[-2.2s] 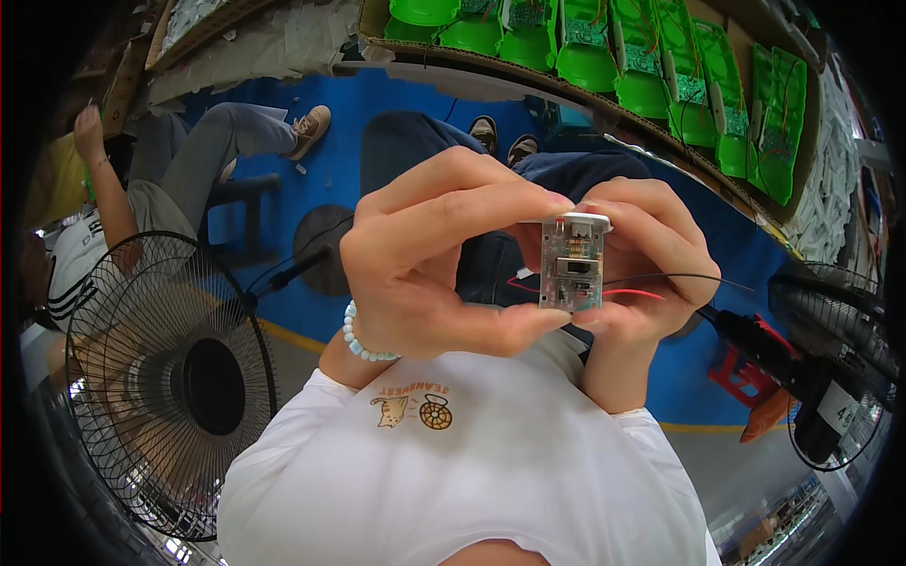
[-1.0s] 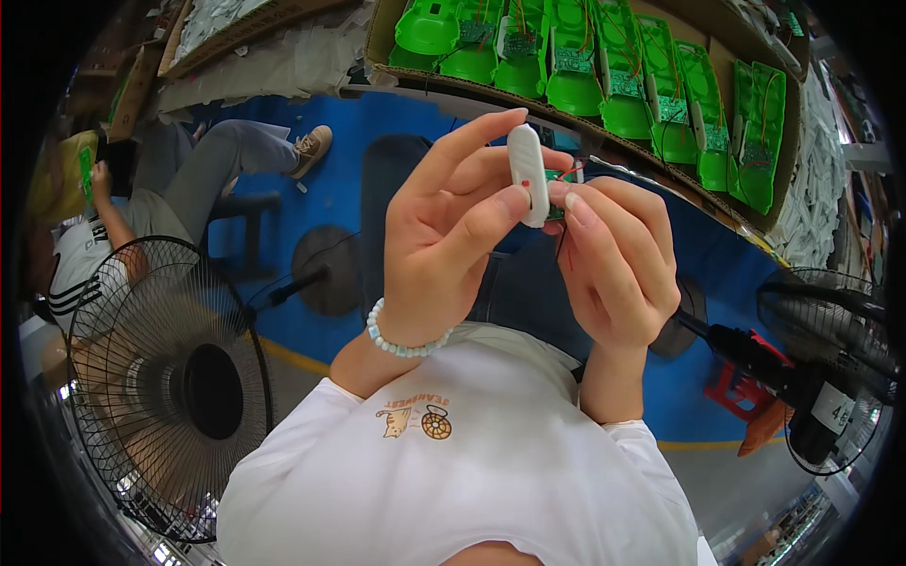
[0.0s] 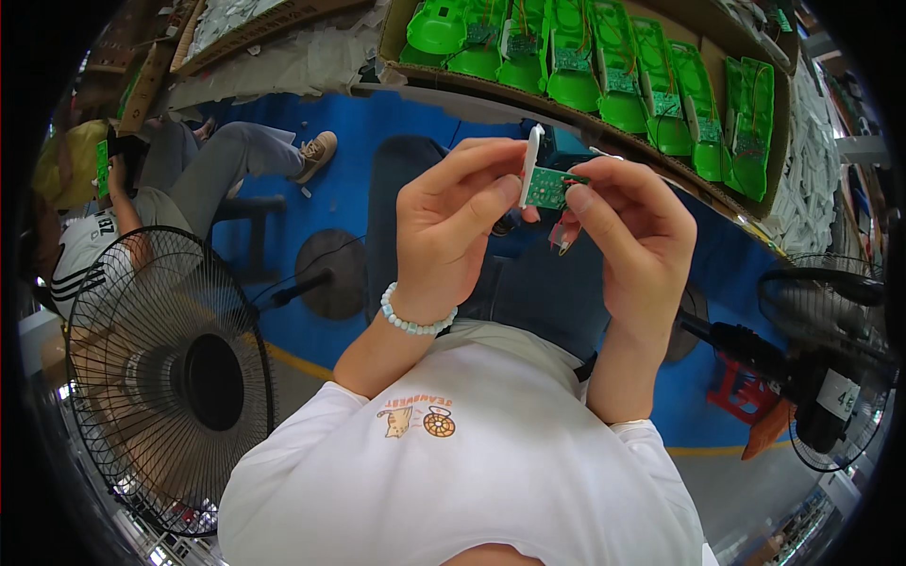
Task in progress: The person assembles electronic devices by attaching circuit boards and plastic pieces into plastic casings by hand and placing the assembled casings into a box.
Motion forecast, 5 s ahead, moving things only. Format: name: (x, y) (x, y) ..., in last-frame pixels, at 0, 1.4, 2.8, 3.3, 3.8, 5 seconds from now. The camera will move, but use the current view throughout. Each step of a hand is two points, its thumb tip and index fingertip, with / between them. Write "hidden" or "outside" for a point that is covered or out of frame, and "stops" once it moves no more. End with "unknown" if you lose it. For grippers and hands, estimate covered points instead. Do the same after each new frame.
wired circuit board with white plate and battery: (549, 187) (574, 160) (578, 139) (634, 145) (588, 161) (540, 165)
green plastic casing: hidden outside (479, 79) (433, 67) (372, 106) (520, 125)
left hand: (506, 191)/(519, 151) (416, 9)/outside (446, 99)/(452, 33) (412, 89)/(423, 32) (416, 145)/(382, 59) (482, 156)/(477, 101)
right hand: (574, 203)/(575, 174) (586, 176)/(592, 158) (609, 150)/(602, 120) (659, 157)/(651, 130) (612, 163)/(598, 143) (568, 169)/(564, 148)

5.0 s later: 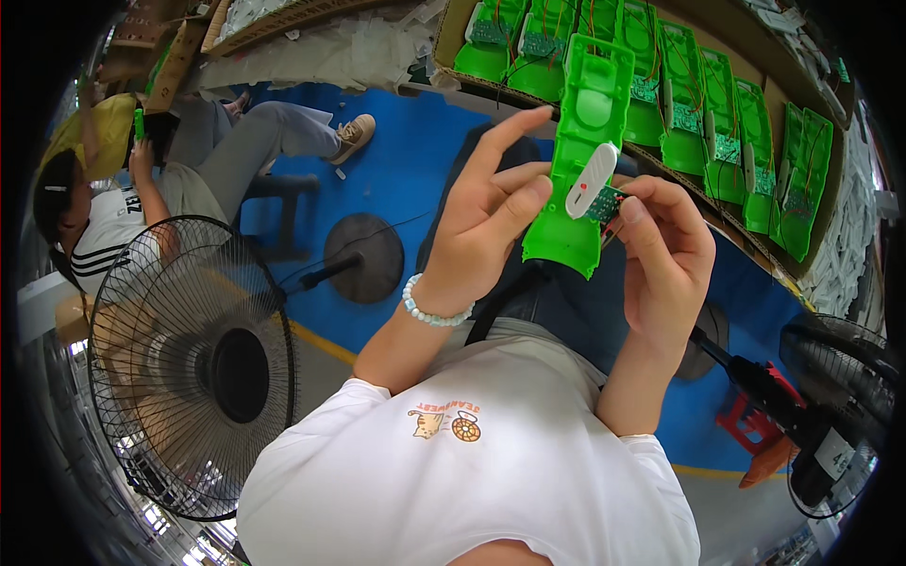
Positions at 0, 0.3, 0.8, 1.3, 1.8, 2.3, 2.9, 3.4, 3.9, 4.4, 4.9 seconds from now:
wired circuit board with white plate and battery: (599, 198) (582, 202) (572, 199) (575, 196) (571, 198) (554, 202) (556, 204) (552, 204) (553, 210) (559, 206) (548, 209)
green plastic casing: (583, 153) (555, 131) (591, 137) (590, 134) (592, 142) (572, 143) (575, 145) (571, 149) (574, 151) (577, 151) (567, 150)
left hand: (542, 184)/(538, 118) (517, 154)/(524, 107) (537, 172)/(544, 125) (529, 160)/(546, 106) (537, 172)/(551, 116) (515, 162)/(527, 94) (519, 167)/(527, 98) (517, 164)/(529, 102) (512, 160)/(530, 102) (526, 159)/(542, 108) (508, 172)/(516, 118)
right hand: (627, 208)/(625, 183) (619, 209)/(618, 181) (606, 201)/(605, 182) (604, 198)/(606, 178) (601, 199)/(613, 177) (586, 207)/(598, 187) (586, 207)/(595, 185) (592, 207)/(600, 189) (592, 207)/(603, 191) (597, 201)/(610, 185) (568, 199)/(593, 178)

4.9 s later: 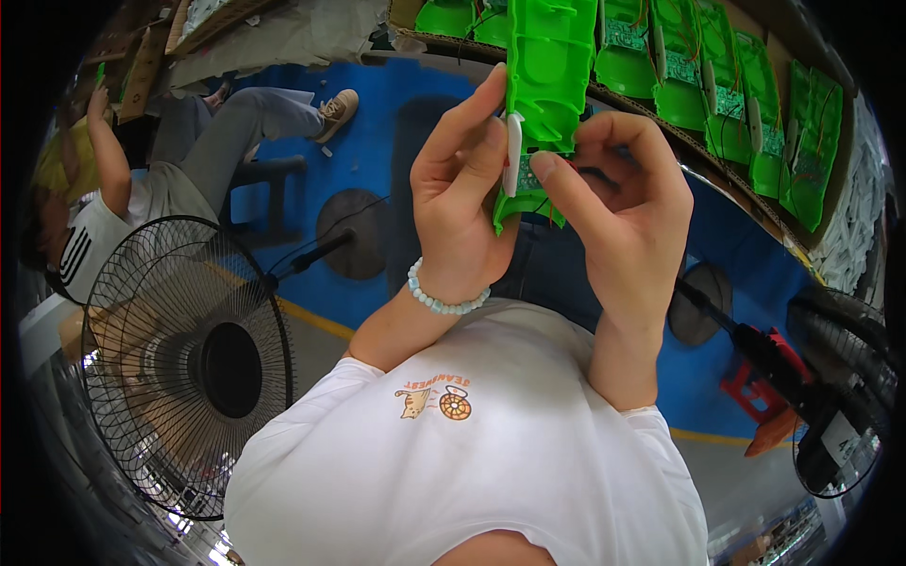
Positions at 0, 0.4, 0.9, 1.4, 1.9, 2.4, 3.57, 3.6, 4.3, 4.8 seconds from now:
wired circuit board with white plate and battery: (527, 171) (515, 176) (526, 172) (533, 174) (542, 184) (554, 184) (537, 197) (536, 197) (552, 179) (549, 188)
green plastic casing: (545, 105) (536, 107) (535, 106) (546, 107) (564, 118) (575, 116) (563, 127) (562, 127) (602, 98) (593, 103)
left hand: (479, 133)/(485, 73) (470, 138)/(472, 79) (475, 128)/(477, 65) (477, 129)/(484, 62) (498, 136)/(513, 68) (509, 129)/(526, 62) (481, 148)/(490, 78) (480, 148)/(489, 78) (536, 164)/(529, 97) (517, 157)/(525, 98)
right hand: (549, 160)/(578, 135) (531, 169)/(559, 152) (555, 159)/(572, 145) (581, 162)/(577, 140) (586, 175)/(573, 156) (596, 186)/(583, 162) (553, 195)/(556, 165) (552, 195)/(554, 166) (555, 183)/(582, 128) (554, 190)/(580, 131)

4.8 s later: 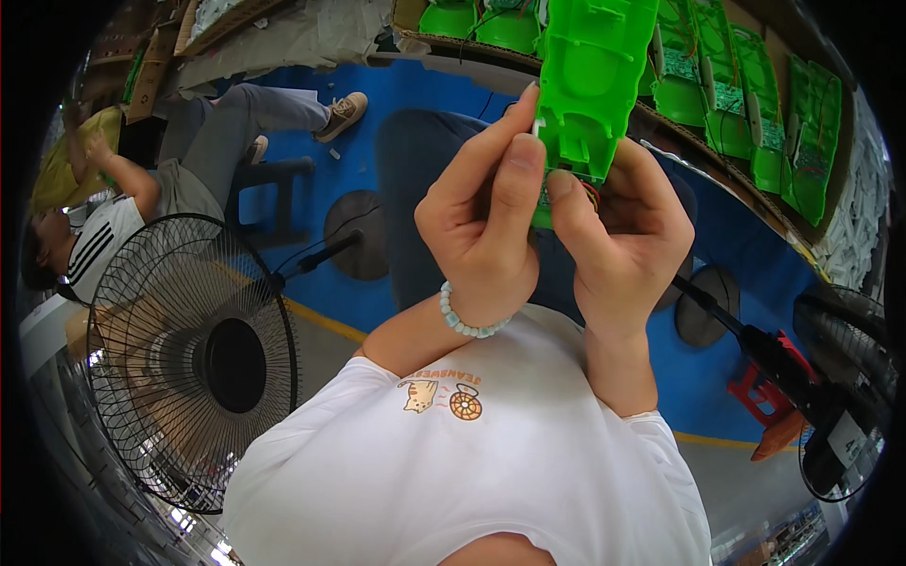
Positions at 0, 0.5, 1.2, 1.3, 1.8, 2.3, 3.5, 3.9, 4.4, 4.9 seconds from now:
wired circuit board with white plate and battery: (546, 181) (575, 167) (601, 183) (604, 186) (606, 176) (628, 136) (447, 94) (449, 98) (532, 218) (551, 242)
green plastic casing: (587, 96) (623, 94) (682, 108) (689, 111) (693, 101) (650, 95) (419, 55) (420, 47) (570, 138) (596, 159)
left hand: (513, 150)/(520, 93) (566, 176)/(566, 82) (568, 189)/(584, 112) (570, 188)/(587, 111) (583, 181)/(596, 95) (606, 182)/(604, 107) (340, 64)/(428, 17) (379, 56)/outside (528, 171)/(550, 107) (559, 201)/(587, 141)
right hand: (551, 183)/(577, 125) (581, 176)/(612, 122) (596, 194)/(657, 137) (597, 196)/(660, 138) (604, 188)/(664, 132) (652, 141)/(613, 95) (533, 217)/(531, 186) (579, 189)/(577, 145) (674, 120)/(717, 94) (660, 120)/(647, 47)

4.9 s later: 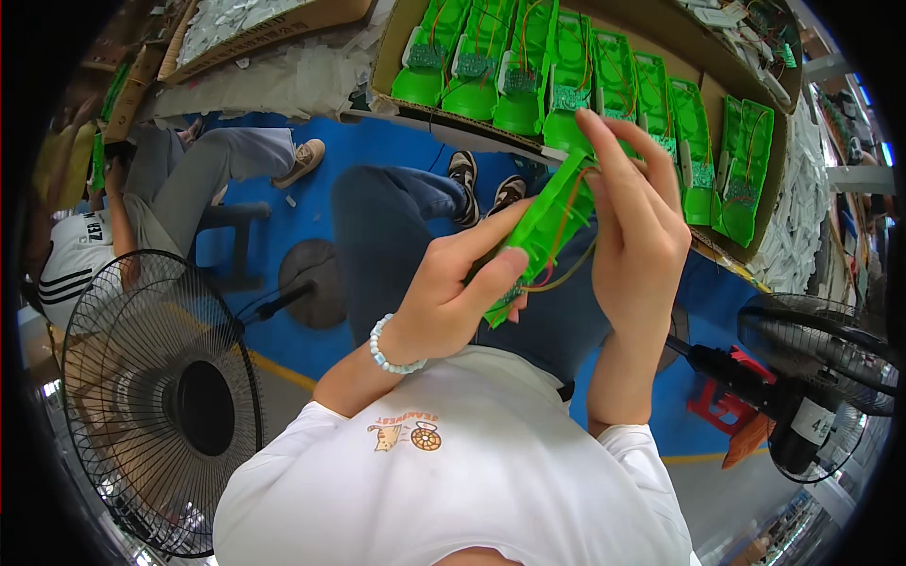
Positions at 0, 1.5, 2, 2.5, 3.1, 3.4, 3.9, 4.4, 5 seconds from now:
wired circuit board with white plate and battery: (508, 290) hidden (496, 257) (494, 253) (447, 124) (418, 50) stops
green plastic casing: (545, 219) (494, 208) (536, 196) (553, 203) (432, 18) (420, 57) stops
left hand: (513, 255)/(537, 201) (466, 247)/(455, 169) (486, 252)/(488, 188) (484, 220)/(485, 171) (422, 29)/(415, 3) (541, 207)/(552, 199) (526, 214)/(539, 210) (525, 215)/(542, 210) (520, 215)/(533, 210)
right hand: (599, 181)/(591, 123) (488, 204)/(492, 167) (532, 194)/(541, 160) (554, 215)/(563, 192) (671, 218)/(688, 133) (634, 221)/(668, 129) (589, 217)/(627, 118) (588, 216)/(633, 106) (579, 220)/(629, 117)

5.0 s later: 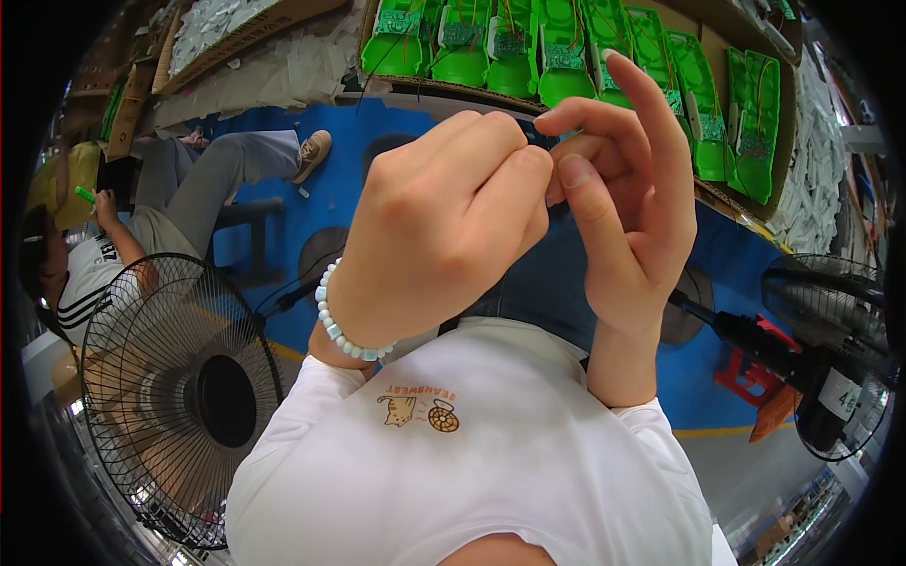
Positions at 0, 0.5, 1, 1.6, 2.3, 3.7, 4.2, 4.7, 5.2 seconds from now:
left hand: (515, 172)/(526, 165) (517, 221)/(544, 214) (498, 169)/(530, 160) (518, 194)/(551, 176) (515, 208)/(547, 185) (509, 175)/(517, 168) (489, 183)/(508, 175) (480, 207)/(507, 189) (513, 226)/(527, 201)
right hand: (576, 171)/(615, 58) (563, 146)/(605, 43) (600, 154)/(610, 32) (623, 151)/(610, 33) (622, 235)/(629, 57) (573, 178)/(617, 42) (554, 182)/(598, 31) (598, 172)/(648, 45) (610, 179)/(610, 37)

